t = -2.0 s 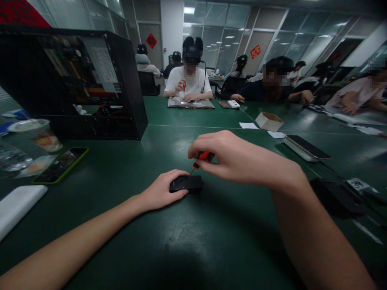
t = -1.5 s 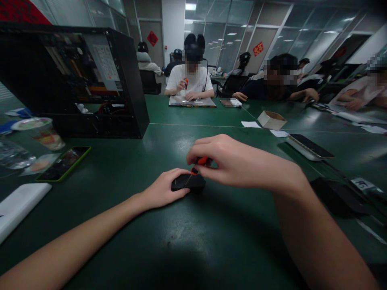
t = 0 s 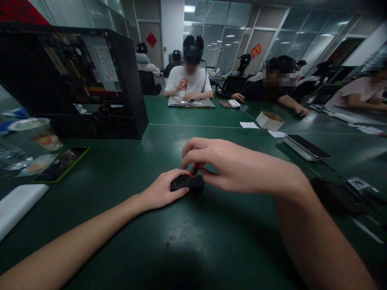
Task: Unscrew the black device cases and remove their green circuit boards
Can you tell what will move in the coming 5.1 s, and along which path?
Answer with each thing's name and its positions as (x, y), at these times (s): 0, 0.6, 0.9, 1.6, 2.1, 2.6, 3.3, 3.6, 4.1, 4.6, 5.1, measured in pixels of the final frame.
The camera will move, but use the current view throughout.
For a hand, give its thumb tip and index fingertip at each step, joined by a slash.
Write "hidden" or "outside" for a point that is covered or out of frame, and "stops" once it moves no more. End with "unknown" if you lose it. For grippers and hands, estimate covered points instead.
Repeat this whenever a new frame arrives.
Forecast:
orange and black screwdriver: (195, 169) (193, 171) (191, 176) (195, 175) (198, 174) (216, 184) (217, 181) (219, 182) (213, 178) (194, 188) (208, 175)
black device case cover: (187, 181) (187, 182) (187, 183) (179, 183) (183, 183) (182, 187) (182, 190) (182, 188) (182, 188) (181, 187) (177, 184)
left hand: (190, 189)/(191, 177) (191, 189)/(191, 177) (190, 189)/(191, 178) (190, 188)/(190, 180) (183, 190)/(187, 180) (188, 196)/(191, 181) (191, 199)/(193, 186) (191, 197)/(191, 185) (190, 196)/(190, 183) (189, 195)/(188, 183) (187, 194)/(185, 179)
right hand: (197, 171)/(188, 174) (193, 170)/(187, 177) (189, 172)/(190, 177) (189, 176)/(192, 178) (197, 175)/(205, 178) (220, 187)/(224, 194) (221, 185)/(221, 194) (223, 186)/(224, 194) (211, 185)/(211, 188) (213, 192)/(213, 204) (210, 182)/(198, 182)

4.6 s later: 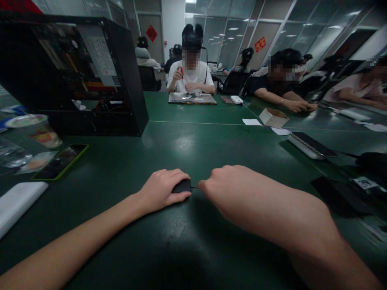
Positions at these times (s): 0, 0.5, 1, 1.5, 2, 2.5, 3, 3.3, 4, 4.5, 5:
orange and black screwdriver: (195, 188) (209, 174) (210, 174) (209, 174) (202, 180) (213, 181) (203, 181) (198, 184) (198, 184) (204, 181) (198, 182)
black device case cover: (181, 185) (178, 183) (178, 182) (179, 183) (180, 183) (180, 182) (179, 179) (178, 179) (178, 173) stops
left hand: (190, 194)/(189, 181) (187, 193)/(185, 178) (186, 191)/(187, 179) (188, 192)/(189, 178) (189, 192)/(189, 177) (189, 192)/(188, 177) (187, 185)/(187, 173) (187, 185)/(187, 172) (185, 179)/(182, 168) (184, 180)/(186, 167) (186, 179)/(186, 166)
right hand: (215, 192)/(215, 204) (211, 182)/(199, 181) (211, 182)/(202, 182) (207, 183)/(201, 185) (201, 189)/(207, 189) (202, 189)/(214, 193) (194, 184)/(201, 187) (192, 189)/(191, 187) (194, 186)/(193, 184) (202, 185)/(201, 184) (194, 188)/(195, 182)

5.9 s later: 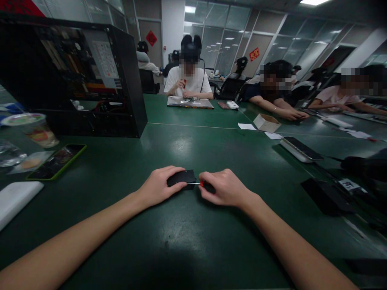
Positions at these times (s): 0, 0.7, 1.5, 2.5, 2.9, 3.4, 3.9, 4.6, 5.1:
orange and black screwdriver: (203, 184) (206, 185) (197, 181) (200, 183) (193, 185) (197, 186) (198, 186) (204, 184) (207, 179)
black device case cover: (181, 177) (181, 177) (178, 170) (180, 173) (179, 173) (180, 175) (181, 175) (180, 177) (180, 170)
black case base with green circuit board: (189, 186) (188, 186) (185, 175) (188, 181) (186, 181) (187, 184) (188, 183) (187, 186) (187, 177)
left hand: (185, 184)/(186, 172) (185, 183)/(185, 170) (180, 175)/(181, 165) (182, 181)/(185, 168) (183, 180)/(185, 169) (183, 182)/(183, 170) (185, 183)/(184, 170) (182, 184)/(185, 173) (181, 178)/(183, 163)
right hand: (201, 188)/(200, 183) (205, 187)/(203, 184) (198, 186)/(197, 184) (198, 187)/(196, 185) (192, 189)/(189, 187) (196, 189)/(194, 186) (199, 190)/(197, 188) (204, 188)/(200, 186) (207, 183)/(204, 181)

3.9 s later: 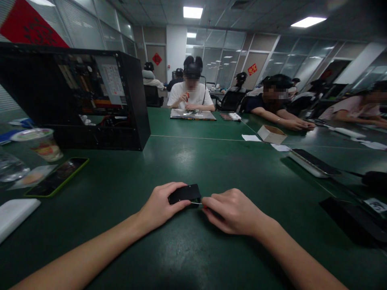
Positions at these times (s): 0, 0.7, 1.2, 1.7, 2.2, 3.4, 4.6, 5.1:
orange and black screwdriver: (204, 205) (210, 204) (213, 198) (212, 200) (212, 199) (197, 200) (213, 200) (212, 201)
black device case cover: (184, 193) (184, 195) (184, 187) (183, 188) (183, 187) (181, 184) (185, 188) (188, 192)
black case base with green circuit board: (193, 202) (191, 205) (191, 194) (191, 195) (191, 193) (189, 190) (193, 196) (196, 201)
left hand: (189, 201)/(188, 187) (185, 203)/(189, 189) (184, 195)/(187, 178) (184, 195)/(187, 179) (184, 195)/(188, 180) (181, 192)/(184, 178) (185, 198)/(189, 182) (189, 204)/(192, 184)
right hand: (205, 211)/(203, 209) (211, 209)/(206, 207) (214, 203)/(210, 200) (212, 204)/(209, 202) (212, 204)/(208, 202) (198, 205)/(195, 203) (211, 204)/(208, 203) (209, 204)/(206, 204)

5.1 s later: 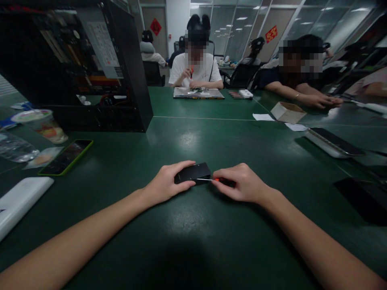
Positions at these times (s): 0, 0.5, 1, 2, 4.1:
black case base with green circuit board: (201, 180) (200, 178) (199, 177) (199, 178) (313, 154)
left hand: (194, 183)/(196, 164) (193, 181)/(194, 163) (194, 180)/(193, 162) (193, 179)/(192, 165) (187, 167)/(187, 167)
right hand: (215, 183)/(211, 183) (214, 185)/(210, 185) (209, 185)/(207, 185) (219, 179)/(215, 178) (305, 158)/(320, 159)

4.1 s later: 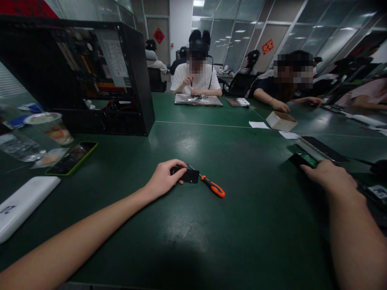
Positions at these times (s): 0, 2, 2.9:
black device case cover: (186, 175) (182, 180) (182, 181)
left hand: (187, 170)/(188, 169) (192, 179)/(196, 181) (191, 181)/(196, 184)
right hand: (297, 164)/(311, 165) (307, 156)/(306, 153) (306, 153)/(306, 154)

